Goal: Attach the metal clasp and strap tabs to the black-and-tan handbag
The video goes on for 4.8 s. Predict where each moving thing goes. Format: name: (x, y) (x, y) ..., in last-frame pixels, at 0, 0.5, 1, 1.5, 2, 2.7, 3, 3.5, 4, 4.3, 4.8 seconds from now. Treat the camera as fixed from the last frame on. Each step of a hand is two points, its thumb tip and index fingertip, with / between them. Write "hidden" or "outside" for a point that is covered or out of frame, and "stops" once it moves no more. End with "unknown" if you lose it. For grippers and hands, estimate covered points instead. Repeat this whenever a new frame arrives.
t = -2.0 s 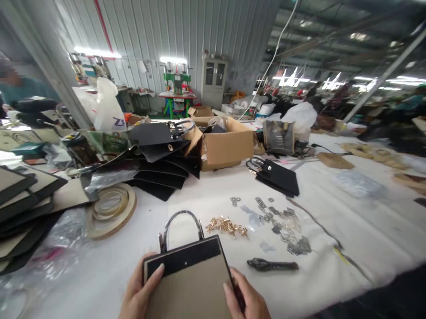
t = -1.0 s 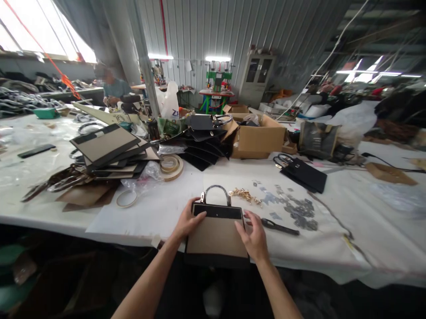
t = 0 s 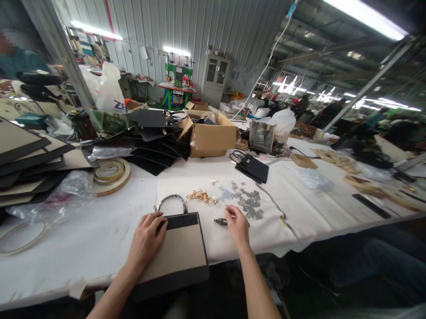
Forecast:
gold metal clasp: hidden (216, 201) (210, 211) (197, 225) (195, 231) (197, 233) (197, 231) (196, 232) (196, 232) (198, 235) (201, 242)
left hand: (166, 224)/(166, 222) (165, 221)/(165, 219) (164, 219)/(164, 212) (196, 229)/(198, 219) (199, 238)/(194, 229) (199, 239)/(195, 234) (198, 238)/(194, 233) (197, 237)/(194, 230) (197, 235)/(194, 231) (198, 236)/(194, 233) (199, 251)/(197, 243)
right hand: (227, 210)/(226, 207) (220, 204)/(219, 206) (213, 217)/(211, 215) (198, 230)/(197, 227) (200, 233)/(198, 231) (202, 231)/(200, 235) (202, 231)/(200, 232) (200, 236)/(198, 235) (198, 237)/(198, 235) (198, 239)/(199, 239) (204, 236)/(194, 237)

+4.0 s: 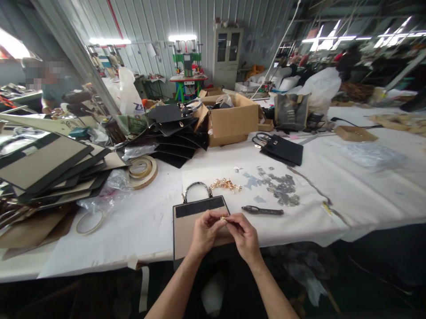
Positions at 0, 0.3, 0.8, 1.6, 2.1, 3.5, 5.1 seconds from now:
black-and-tan handbag panel with handle: (202, 229) (202, 229) (202, 229) (202, 233) (184, 243) (182, 248) hidden
gold metal clasp: (224, 219) (226, 221) (230, 228) (227, 218) (227, 221) (239, 218) (208, 214)
left hand: (225, 221)/(222, 218) (226, 222)/(222, 219) (229, 236)/(226, 229) (180, 211)/(176, 204) (170, 211)/(162, 198) (226, 222)/(226, 207) unknown
right hand: (227, 223)/(226, 221) (227, 225)/(227, 225) (232, 223)/(223, 223) (226, 225)/(227, 216) (231, 219)/(231, 215) (241, 217)/(242, 212) (211, 216)/(212, 212)

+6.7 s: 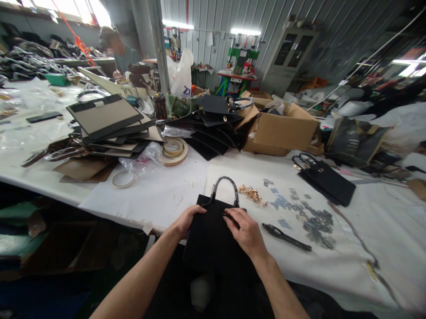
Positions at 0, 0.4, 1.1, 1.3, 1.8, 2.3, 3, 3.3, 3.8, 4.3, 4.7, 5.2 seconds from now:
black-and-tan handbag panel with handle: (216, 237) (217, 237) (216, 237) (216, 238) (216, 241) (216, 240) (215, 239) (231, 252) (254, 265) (228, 243) (228, 237) (230, 239)
gold metal clasp: (225, 214) (224, 212) (224, 213) (224, 215) (224, 215) (222, 212) (226, 212) (234, 213) hidden hidden hidden hidden
right hand: (228, 217)/(223, 209) (226, 216)/(219, 210) (226, 217)/(221, 211) (226, 219)/(221, 211) (227, 220)/(219, 213) (223, 214)/(220, 214) (238, 214)/(237, 206) (232, 232)/(239, 210) (311, 275)/(258, 242) (266, 236)/(252, 234) (254, 229)/(259, 217) (350, 245)/(343, 239)

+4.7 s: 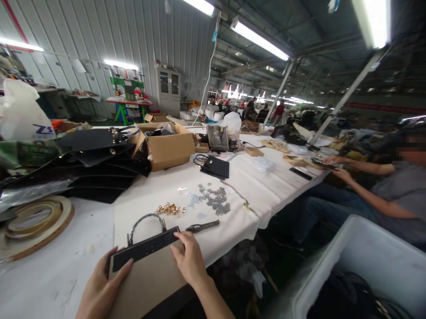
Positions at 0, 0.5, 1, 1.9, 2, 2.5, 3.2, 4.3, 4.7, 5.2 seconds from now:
small silver backing plate: hidden hidden (230, 208) (226, 210) (210, 216) (152, 250) (179, 237) (148, 252) (145, 251) (144, 253)
left hand: (132, 256)/(121, 248) (131, 268)/(128, 259) (132, 267)/(127, 260) (133, 270)/(130, 259) (139, 268)/(135, 256) (150, 262)/(145, 251) (134, 261)/(137, 264) (152, 265)/(144, 248) (152, 264)/(144, 248) (151, 265)/(143, 254)
right hand: (174, 248)/(174, 233) (231, 207)/(229, 204) (230, 209)/(231, 210) (224, 212)/(226, 208) (210, 218)/(213, 212) (150, 253)/(153, 246) (181, 243)/(184, 234) (149, 249)/(152, 249) (147, 251)/(147, 253) (147, 253)/(146, 254)

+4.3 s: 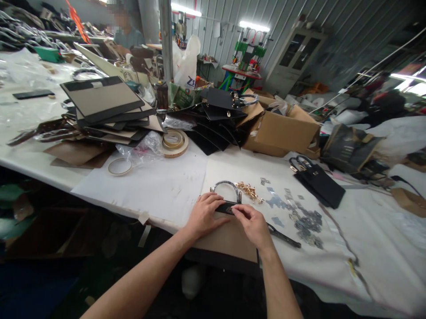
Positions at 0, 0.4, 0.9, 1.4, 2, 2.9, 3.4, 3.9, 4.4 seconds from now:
dark metal hand tool: (282, 236) (282, 236) (282, 236) (282, 236) (282, 236) (264, 201) (254, 207) (248, 215) (244, 211)
left hand: (228, 220)/(227, 203) (228, 220)/(227, 203) (227, 220)/(225, 207) (227, 218)/(225, 210) (227, 218)/(227, 206) (228, 216)/(227, 213) (228, 215)/(226, 213) stops
right hand: (234, 208)/(232, 209) (228, 207)/(225, 208) (228, 208)/(225, 208) (230, 209)/(225, 208) (269, 217)/(268, 211) (268, 190)/(262, 199) (255, 194)/(253, 211) (244, 201)/(241, 217) (241, 196)/(239, 213)

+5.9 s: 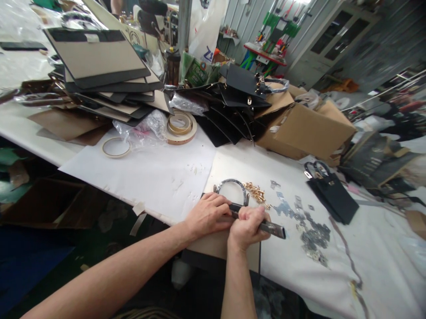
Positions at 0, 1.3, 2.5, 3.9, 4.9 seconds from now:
dark metal hand tool: (258, 222) (261, 213) (252, 219) hidden (250, 210)
left hand: (233, 226)/(229, 217) (231, 217)/(234, 211) stops
right hand: (263, 208)/(252, 223) (264, 195)/(261, 214) (254, 203)/(244, 214) unknown

